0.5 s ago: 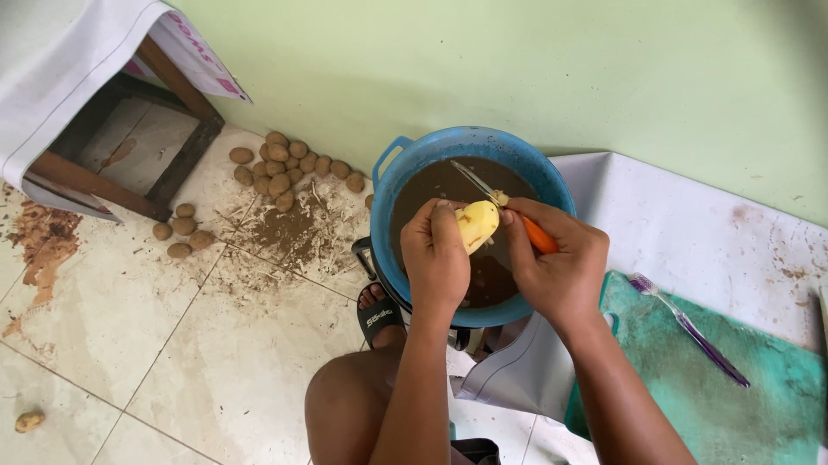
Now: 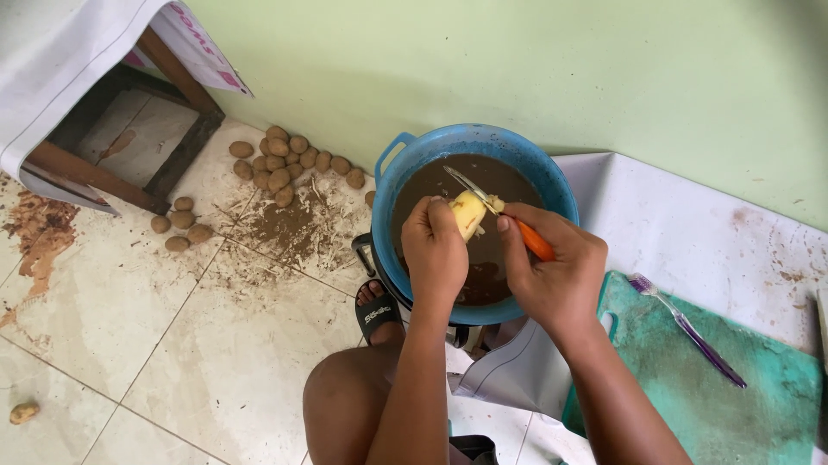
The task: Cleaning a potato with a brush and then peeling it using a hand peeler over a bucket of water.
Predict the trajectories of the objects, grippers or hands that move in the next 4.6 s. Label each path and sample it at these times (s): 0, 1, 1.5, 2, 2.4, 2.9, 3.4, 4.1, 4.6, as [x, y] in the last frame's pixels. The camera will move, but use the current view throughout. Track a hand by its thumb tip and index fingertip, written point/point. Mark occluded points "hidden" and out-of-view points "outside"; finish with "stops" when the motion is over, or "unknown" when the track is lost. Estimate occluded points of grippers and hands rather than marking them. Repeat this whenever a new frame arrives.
orange-handled peeler: [506, 216] [528, 220] [508, 256] [516, 208] [514, 235] [512, 229] [526, 231] [508, 216] [512, 213]
left hand: [438, 204]/[466, 219] [461, 193]/[462, 209] [444, 204]/[471, 217] [459, 206]/[484, 219] [440, 192]/[479, 212] [454, 193]/[491, 224] [424, 189]/[447, 200] [439, 197]/[463, 215] [427, 196]/[461, 215]
right hand: [506, 217]/[502, 208] [538, 237]/[542, 224] [515, 265]/[508, 246] [525, 215]/[517, 202] [524, 240]/[514, 228] [517, 238]/[510, 223] [535, 238]/[531, 229] [513, 219]/[507, 205] [520, 215]/[510, 204]

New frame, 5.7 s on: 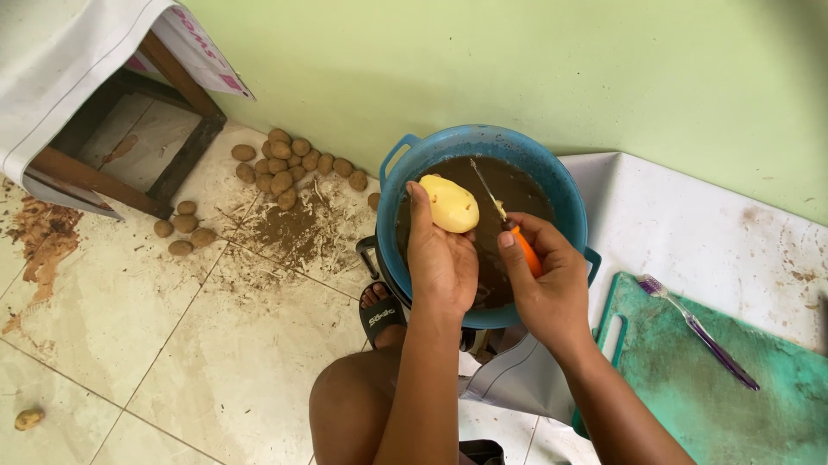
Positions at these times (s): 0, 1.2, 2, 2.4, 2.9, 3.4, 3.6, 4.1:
peeled yellow potato: [449, 204] [472, 199] [491, 207] [481, 200] [483, 195] [472, 200] [456, 226] [474, 233]
orange-handled peeler: [507, 222] [552, 198] [531, 181] [516, 209] [531, 185] [530, 175] [504, 207] [529, 199]
left hand: [408, 178]/[441, 168] [443, 186]/[474, 188] [459, 192]/[498, 205] [450, 184]/[490, 190] [462, 188]/[479, 177] [454, 194]/[460, 183] [461, 234]/[436, 208] [477, 251]/[464, 221]
right hand: [512, 234]/[509, 216] [559, 211]/[556, 188] [538, 187]/[529, 169] [525, 217]/[517, 199] [541, 190]/[531, 175] [533, 182]/[530, 166] [514, 221]/[510, 206] [538, 215]/[533, 188]

